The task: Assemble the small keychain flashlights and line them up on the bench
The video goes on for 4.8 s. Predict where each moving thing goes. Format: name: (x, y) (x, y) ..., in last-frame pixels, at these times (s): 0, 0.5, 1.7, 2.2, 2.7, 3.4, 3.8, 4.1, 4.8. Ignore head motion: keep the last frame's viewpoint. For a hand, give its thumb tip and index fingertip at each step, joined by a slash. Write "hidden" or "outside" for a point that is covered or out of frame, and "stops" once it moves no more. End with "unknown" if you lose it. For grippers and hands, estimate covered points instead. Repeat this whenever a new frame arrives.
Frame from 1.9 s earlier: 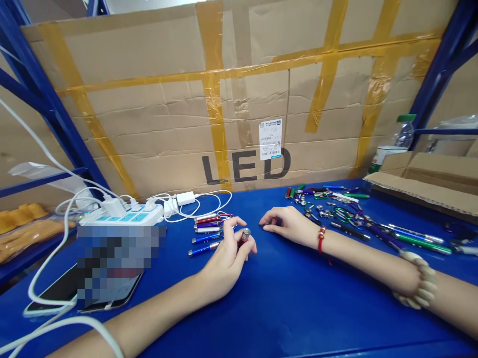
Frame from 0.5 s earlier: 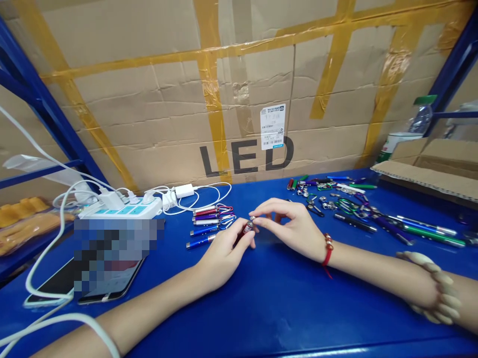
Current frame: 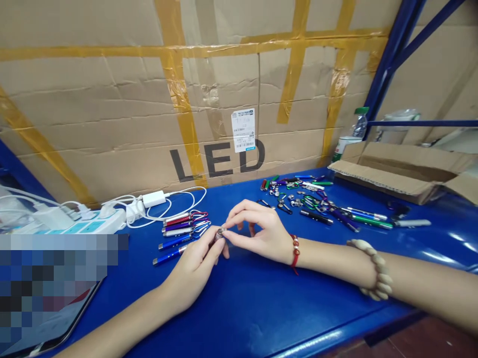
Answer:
red keychain flashlight: (217, 236) (215, 232) (155, 193) hidden hidden hidden (220, 243) (217, 246) (225, 253)
left hand: (226, 237)/(229, 252) (224, 232)/(228, 242) (156, 196)/(163, 200) (121, 214)/(104, 211) (115, 212)/(88, 214) (165, 204)/(156, 197) (225, 250)/(222, 244) (223, 248)/(222, 249) (232, 259)/(223, 255)
right hand: (225, 232)/(223, 230) (228, 220)/(225, 218) (266, 198)/(263, 200) (265, 199)/(263, 201) (264, 199)/(262, 200) (253, 198)/(253, 195) (235, 218)/(234, 217) (238, 216)/(236, 214) (224, 224)/(225, 222)

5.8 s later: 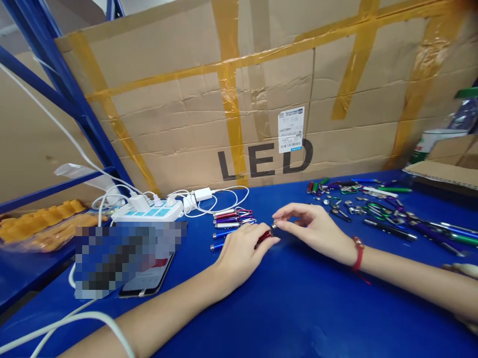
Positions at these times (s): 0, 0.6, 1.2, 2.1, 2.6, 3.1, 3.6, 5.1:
red keychain flashlight: (264, 237) (271, 237) (272, 236) (268, 234) (270, 236) (274, 241) (277, 248) (260, 234)
small silver button battery: (274, 226) (278, 231) (282, 233) hidden hidden hidden hidden hidden
left hand: (276, 237)/(273, 241) (278, 242)/(280, 233) (276, 241)/(281, 234) (271, 234)/(284, 232) (276, 240)/(285, 238) (277, 245)/(287, 246) (279, 250)/(288, 250) (274, 231)/(272, 231)
right hand: (275, 223)/(272, 221) (276, 232)/(277, 223) (275, 233)/(276, 230) (279, 235)/(276, 238) (282, 239)/(283, 243) (284, 244)/(288, 250) (281, 253)/(290, 256) (301, 202)/(299, 190)

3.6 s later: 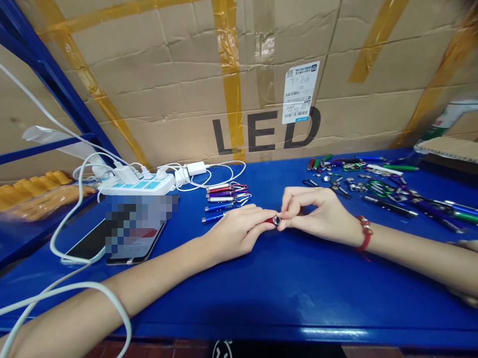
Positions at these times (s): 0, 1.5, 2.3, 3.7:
red keychain flashlight: (270, 221) (254, 207) (257, 210) (251, 204)
left hand: (273, 223)/(282, 223) (269, 204)/(267, 205) (269, 207)/(271, 208) (261, 204)/(258, 207)
right hand: (275, 225)/(284, 229) (300, 176)/(299, 164) (308, 175)/(311, 161) (288, 194)/(290, 196)

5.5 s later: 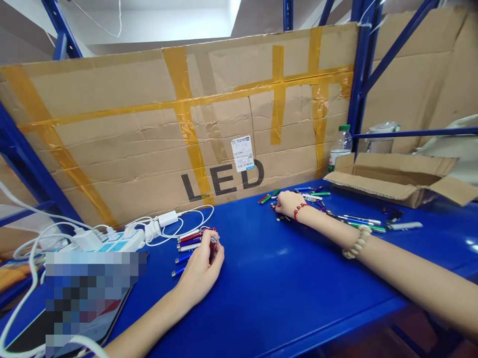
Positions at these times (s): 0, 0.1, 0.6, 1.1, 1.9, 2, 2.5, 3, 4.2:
red keychain flashlight: (213, 247) (212, 246) (213, 247) (213, 248) (213, 249) (214, 248) (213, 249) (213, 253) (219, 255)
red carabiner clip with metal cap: hidden hidden hidden hidden hidden (258, 208) (228, 255) (228, 257) (231, 256)
left hand: (223, 245)/(220, 247) (223, 245)/(221, 246) (224, 246)/(220, 246) (223, 248)/(221, 247) (222, 252)/(220, 250) (222, 250)/(219, 250) (224, 247)/(219, 251) (223, 249)/(220, 252) (227, 253)/(225, 259)
right hand: (276, 207)/(278, 203) (275, 208)/(277, 203) (275, 210)/(276, 206) (274, 211)/(272, 206) (271, 207)/(269, 208) (261, 209)/(259, 210) (235, 247)/(231, 249) (230, 258)/(226, 245) (229, 255)/(235, 260)

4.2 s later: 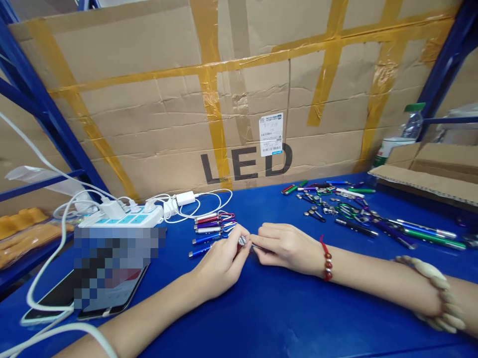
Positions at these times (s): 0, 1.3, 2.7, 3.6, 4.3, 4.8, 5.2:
red keychain flashlight: (240, 244) (250, 238) (239, 249) hidden (203, 259) stops
green keychain flashlight: (363, 190) (363, 190) (363, 190) (363, 190) (363, 190) (363, 190) (345, 188)
red carabiner clip with metal cap: (254, 248) hidden (254, 247) (244, 255) hidden hidden hidden
left hand: (249, 243)/(246, 250) (252, 243)/(247, 260) (252, 241)/(242, 252) (232, 252)/(243, 246) (248, 261)/(255, 278) (252, 262)/(253, 280) (252, 268)/(254, 286)
right hand: (253, 246)/(257, 251) (258, 239)/(247, 231) (254, 252)/(241, 240) (256, 251)/(247, 253) (260, 232)/(258, 223) (281, 203)/(290, 189) (325, 183)/(331, 178)

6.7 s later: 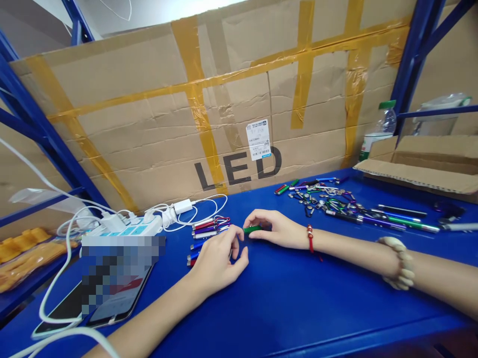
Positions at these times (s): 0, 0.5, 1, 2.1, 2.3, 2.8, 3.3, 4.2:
green keychain flashlight: (253, 230) (252, 247) (237, 220) (269, 294) (265, 289) (262, 288) (257, 276) (240, 245)
left hand: (244, 249)/(244, 246) (249, 247)/(240, 262) (232, 225)/(234, 223) (272, 297)/(270, 285) (269, 295)/(269, 285) (268, 291)/(265, 284) (262, 278)/(263, 275) (243, 246)/(247, 250)
right hand: (249, 237)/(245, 231) (250, 255)/(241, 247) (259, 221)/(256, 219) (273, 205)/(279, 198) (277, 207)/(276, 207) (265, 215)/(259, 214) (262, 216)/(262, 213) (249, 237)/(243, 237)

